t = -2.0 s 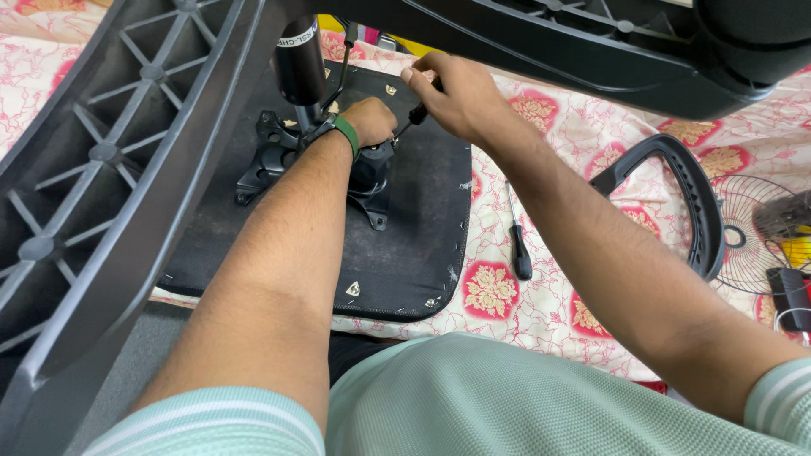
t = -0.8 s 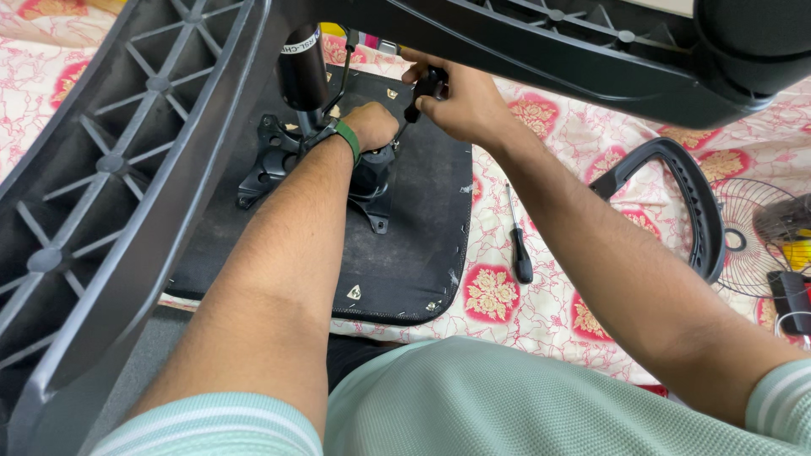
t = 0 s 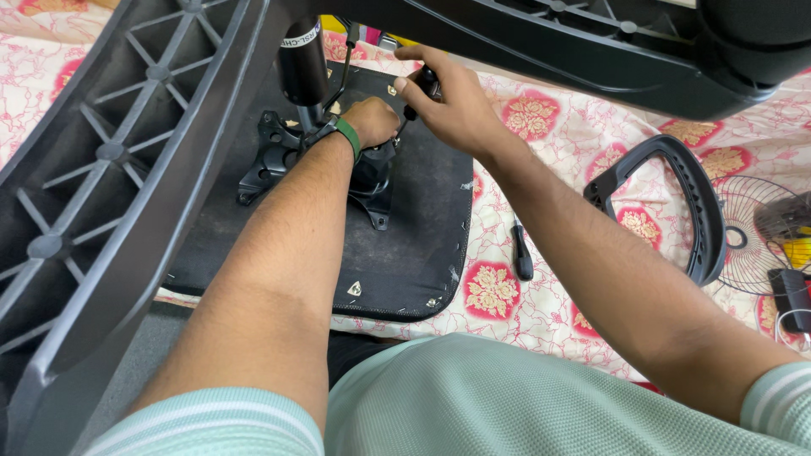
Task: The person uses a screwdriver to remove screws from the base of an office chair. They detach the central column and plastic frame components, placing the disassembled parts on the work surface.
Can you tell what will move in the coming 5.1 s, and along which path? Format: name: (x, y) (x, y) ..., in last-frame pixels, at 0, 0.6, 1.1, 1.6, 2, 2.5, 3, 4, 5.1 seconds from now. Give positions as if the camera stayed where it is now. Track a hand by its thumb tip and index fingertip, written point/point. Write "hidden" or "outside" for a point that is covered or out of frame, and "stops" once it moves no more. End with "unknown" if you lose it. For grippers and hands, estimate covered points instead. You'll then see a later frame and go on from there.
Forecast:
right hand: (403, 85)/(400, 55) (421, 68)/(420, 44) (424, 59)/(424, 50) (419, 83)/(431, 61) (410, 77)/(418, 47) (421, 67)/(423, 38) (418, 64)/(420, 42) (416, 63)/(420, 45) (414, 71)/(414, 45)

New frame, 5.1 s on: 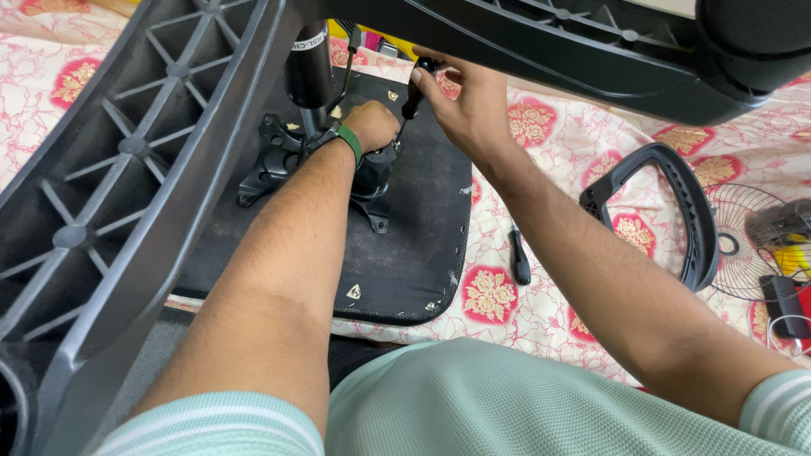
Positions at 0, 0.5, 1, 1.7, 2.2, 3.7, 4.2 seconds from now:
black-handled screwdriver: (412, 104) (416, 104) (419, 115) (429, 112) (457, 129) (435, 196) (436, 196)
left hand: (393, 127)/(393, 133) (392, 126)/(394, 126) (396, 128)/(394, 131) (396, 130)/(391, 129) (393, 129)/(386, 128) (400, 122)/(396, 115) (398, 124)/(393, 117)
right hand: (420, 73)/(420, 47) (431, 70)/(419, 46) (417, 74)/(422, 69) (435, 96)/(432, 75) (485, 110)/(482, 104) (442, 201)/(433, 185) (445, 202)/(434, 185)

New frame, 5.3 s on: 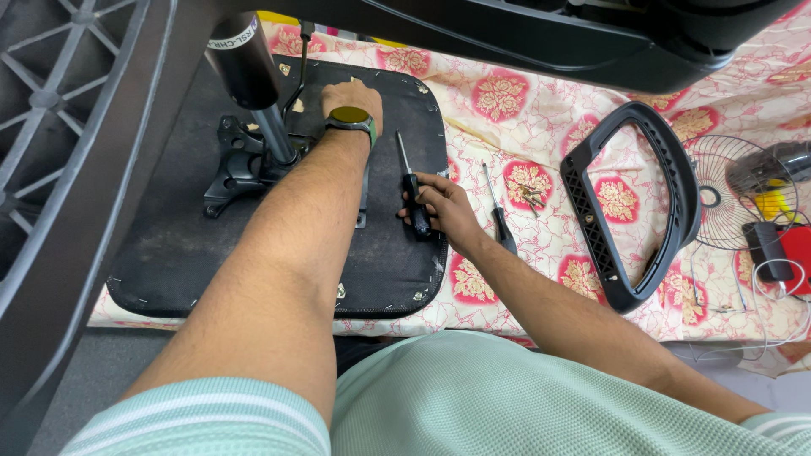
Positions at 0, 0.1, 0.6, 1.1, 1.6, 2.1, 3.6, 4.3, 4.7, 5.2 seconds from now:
black-handled screwdriver: (411, 187) (410, 187) (410, 188) (415, 187) (400, 130) (379, 112) (372, 119) stops
left hand: (368, 117)/(359, 112) (367, 120)/(359, 113) (369, 114)/(359, 111) (364, 103)/(359, 104) (358, 107)/(351, 101) (355, 94)/(344, 96) (352, 101)/(343, 104) (356, 104)/(349, 110) stops
right hand: (421, 192)/(409, 178) (421, 191)/(409, 178) (420, 193)/(409, 178) (426, 190)/(412, 178) (377, 138)/(376, 134) (369, 124)/(378, 118) (366, 130)/(367, 115) (364, 126)/(375, 120) (364, 125)/(382, 122) (365, 128)/(374, 122)

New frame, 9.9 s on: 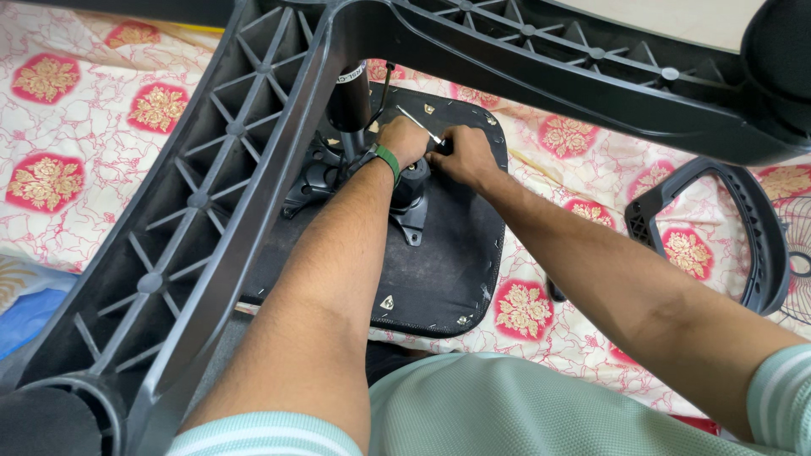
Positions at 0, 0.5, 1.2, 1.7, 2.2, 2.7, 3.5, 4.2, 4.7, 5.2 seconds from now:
left hand: (420, 129)/(413, 134) (420, 132)/(416, 137) (418, 132)/(415, 136) (421, 132)/(417, 136) (421, 136)/(418, 138) (420, 148)/(415, 141) (423, 134)/(419, 137) stops

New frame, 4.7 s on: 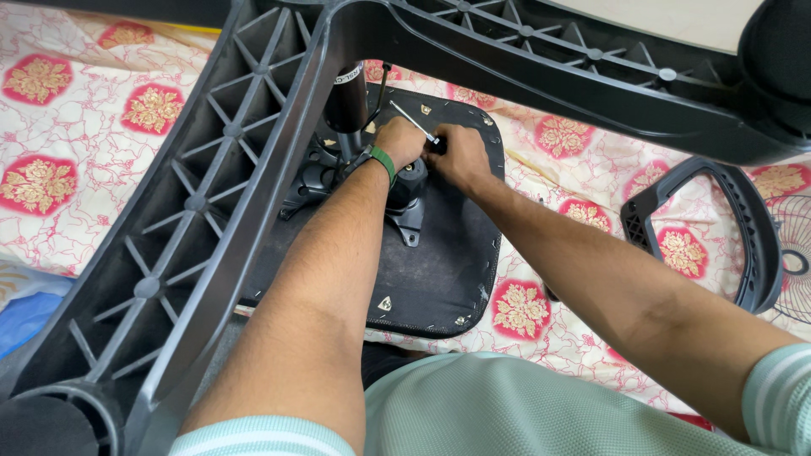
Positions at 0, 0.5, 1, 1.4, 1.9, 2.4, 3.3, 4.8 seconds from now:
black-handled screwdriver: (436, 143) (435, 144) (436, 145) (439, 146) (442, 146) (450, 157) (546, 216) (550, 213)
small metal screw: hidden hidden hidden hidden hidden (433, 170) (531, 198) hidden
left hand: (421, 133)/(415, 137) (417, 135)/(414, 139) (417, 136)/(413, 138) (416, 134)/(414, 138) (417, 122)/(411, 126) (412, 126)/(410, 124) (428, 133)/(433, 132) (418, 180)/(394, 164)
right hand: (427, 155)/(433, 141) (427, 157)/(432, 148) (424, 156)/(432, 147) (435, 160)/(433, 146) (428, 161)/(438, 151) (445, 170)/(439, 159) (528, 204)/(527, 208) (543, 159)/(518, 181)

